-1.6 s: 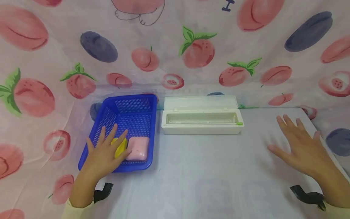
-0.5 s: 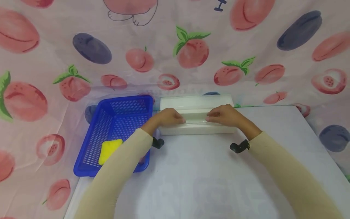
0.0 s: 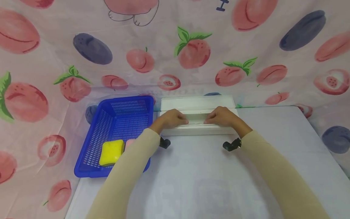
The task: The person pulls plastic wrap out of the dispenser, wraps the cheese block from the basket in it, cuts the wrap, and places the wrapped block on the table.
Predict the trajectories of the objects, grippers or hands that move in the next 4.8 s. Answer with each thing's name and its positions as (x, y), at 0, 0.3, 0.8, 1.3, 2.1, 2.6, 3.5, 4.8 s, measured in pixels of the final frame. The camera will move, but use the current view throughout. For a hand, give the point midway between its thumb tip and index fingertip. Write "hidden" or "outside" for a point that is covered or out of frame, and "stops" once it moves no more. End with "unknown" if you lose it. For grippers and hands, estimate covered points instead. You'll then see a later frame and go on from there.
clear plastic wrap sheet: (196, 122) (196, 121) (193, 119) (199, 115) (200, 114) (200, 113) (201, 110) (202, 107)
left hand: (188, 122) (185, 124) (181, 113) (182, 107) (181, 108) (181, 107) (179, 100) (179, 95)
right hand: (205, 123) (207, 121) (207, 117) (220, 114) (221, 112) (222, 110) (224, 105) (227, 101)

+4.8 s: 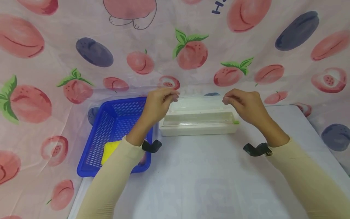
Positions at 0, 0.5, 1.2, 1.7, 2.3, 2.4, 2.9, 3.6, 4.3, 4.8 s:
clear plastic wrap sheet: (200, 106) (200, 106) (201, 107) (201, 112) (202, 121) (202, 121) (203, 129) (202, 158) (201, 168) (201, 165)
left hand: (178, 95) (176, 96) (177, 97) (174, 105) (175, 117) (174, 119) (172, 135) (176, 190) (188, 203) (188, 180)
right hand: (225, 100) (228, 99) (228, 100) (232, 106) (236, 119) (238, 121) (240, 132) (235, 180) (223, 198) (220, 172)

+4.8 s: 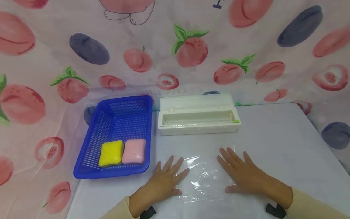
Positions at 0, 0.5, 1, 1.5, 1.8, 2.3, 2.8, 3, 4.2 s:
pink cheese block: (134, 151) (134, 151) (134, 151) (134, 151) (134, 151) (134, 151) (135, 151) (135, 151) (177, 151)

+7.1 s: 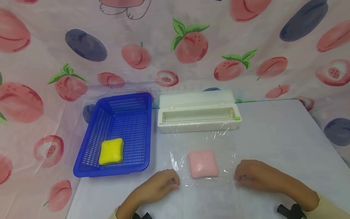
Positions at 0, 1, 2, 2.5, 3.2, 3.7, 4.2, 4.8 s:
pink cheese block: (203, 164) (203, 164) (204, 163) (205, 167) (205, 168) (204, 162) (204, 155) (202, 147)
clear plastic wrap sheet: (203, 159) (201, 154) (202, 155) (203, 159) (204, 159) (203, 154) (204, 150) (202, 144)
left hand: (179, 185) (200, 174) (200, 165) (200, 168) (200, 168) (198, 161) (194, 149) (202, 153)
right hand: (236, 182) (213, 172) (209, 165) (208, 167) (210, 164) (210, 161) (216, 152) (206, 151)

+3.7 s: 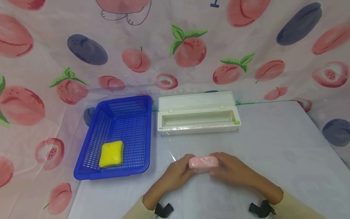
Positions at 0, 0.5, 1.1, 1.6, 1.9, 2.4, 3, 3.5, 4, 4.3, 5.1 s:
pink cheese block: (203, 164) (203, 157) (202, 149) (202, 149) (202, 149) (202, 149) (202, 149) (202, 149) (202, 149) (202, 149) (202, 145)
clear plastic wrap sheet: (202, 156) (202, 153) (200, 146) (204, 148) stops
green slide cutter: (237, 122) (237, 122) (237, 122) (237, 122) (237, 122) (237, 120) hidden hidden hidden hidden (163, 125)
left hand: (197, 163) (193, 151) (202, 155) (202, 153) (213, 128) (234, 120) (225, 117) (189, 120) (174, 119) (163, 122) (197, 146)
right hand: (209, 163) (215, 154) (205, 153) (210, 148) (233, 121) (232, 121) (232, 122) (231, 121) (232, 121) (232, 121) (232, 134)

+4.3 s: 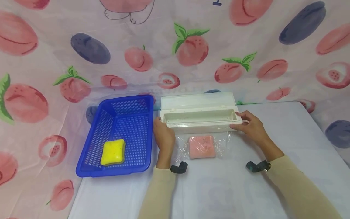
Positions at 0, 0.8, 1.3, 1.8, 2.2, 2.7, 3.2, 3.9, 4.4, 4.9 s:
pink cheese block: (202, 147) (204, 145) (206, 147) (204, 150) (203, 156) (201, 154) (203, 156) stops
clear plastic wrap sheet: (203, 146) (207, 145) (210, 149) (207, 149) (206, 159) (203, 159) (203, 156) (205, 156) (204, 154) (203, 151)
left hand: (165, 121) (199, 145) (204, 145) (203, 148) (200, 159) (194, 173) (202, 169) (203, 166) (202, 162) (203, 166)
right hand: (234, 121) (233, 134) (231, 150) (233, 151) (210, 160) (214, 175) (209, 171) (207, 159) (207, 166) (211, 169)

